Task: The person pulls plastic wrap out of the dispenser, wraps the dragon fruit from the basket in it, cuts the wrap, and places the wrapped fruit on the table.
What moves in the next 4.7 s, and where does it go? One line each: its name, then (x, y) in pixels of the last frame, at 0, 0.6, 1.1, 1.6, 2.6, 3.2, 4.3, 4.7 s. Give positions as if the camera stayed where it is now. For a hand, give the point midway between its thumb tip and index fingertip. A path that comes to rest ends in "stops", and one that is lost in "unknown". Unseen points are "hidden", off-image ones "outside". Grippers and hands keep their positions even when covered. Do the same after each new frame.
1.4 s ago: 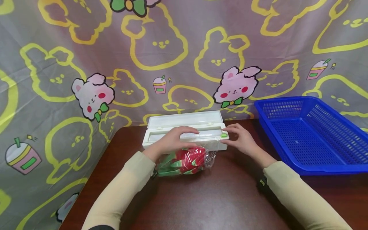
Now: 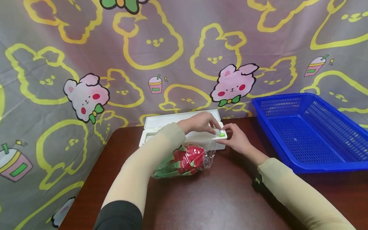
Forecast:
small green slide cutter: (222, 135) (222, 135) (221, 135) (218, 135) (208, 136) (201, 136) (184, 138) (182, 139)
left hand: (219, 132) (221, 135) (222, 136) (217, 136) (207, 137) (201, 138) (183, 140) (180, 140)

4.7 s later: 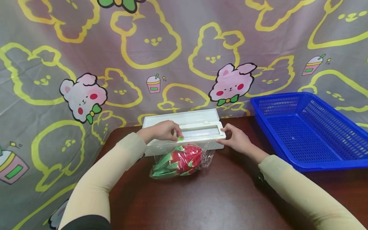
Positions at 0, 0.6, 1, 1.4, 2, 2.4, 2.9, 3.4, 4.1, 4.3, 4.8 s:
small green slide cutter: (181, 139) (171, 140) (167, 140) (166, 140) (159, 141) (156, 141) (150, 142) (141, 143) (141, 142) hidden hidden
left hand: (179, 140) (170, 141) (166, 141) (165, 141) (158, 142) (155, 142) (149, 143) (140, 144) (140, 141) (145, 143) (149, 146)

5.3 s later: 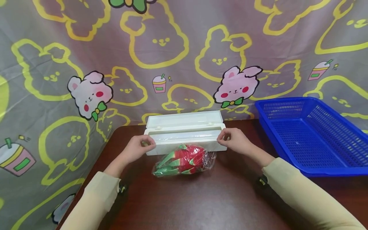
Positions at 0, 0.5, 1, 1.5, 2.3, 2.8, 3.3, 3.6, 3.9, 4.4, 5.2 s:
left hand: (155, 147) (165, 159) (172, 164) (172, 160) (177, 153) (182, 157) (186, 159) stops
right hand: (218, 142) (209, 147) (201, 153) (202, 150) (199, 152) (201, 152) (202, 152) (203, 152) (204, 151) (204, 155) (207, 154)

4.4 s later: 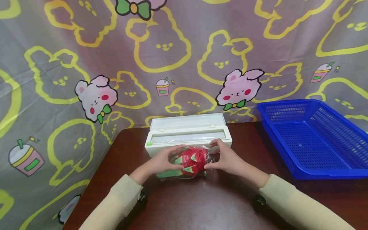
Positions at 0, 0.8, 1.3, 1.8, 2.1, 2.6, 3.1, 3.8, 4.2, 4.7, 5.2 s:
left hand: (186, 158) (188, 159) (187, 158) (187, 158) (186, 158) (187, 158) (187, 158) (188, 157) (188, 156) (185, 155) (169, 168)
right hand: (207, 156) (209, 156) (210, 162) (211, 160) (209, 162) (205, 155) (206, 157) (204, 154) (200, 155) (197, 159) (197, 159)

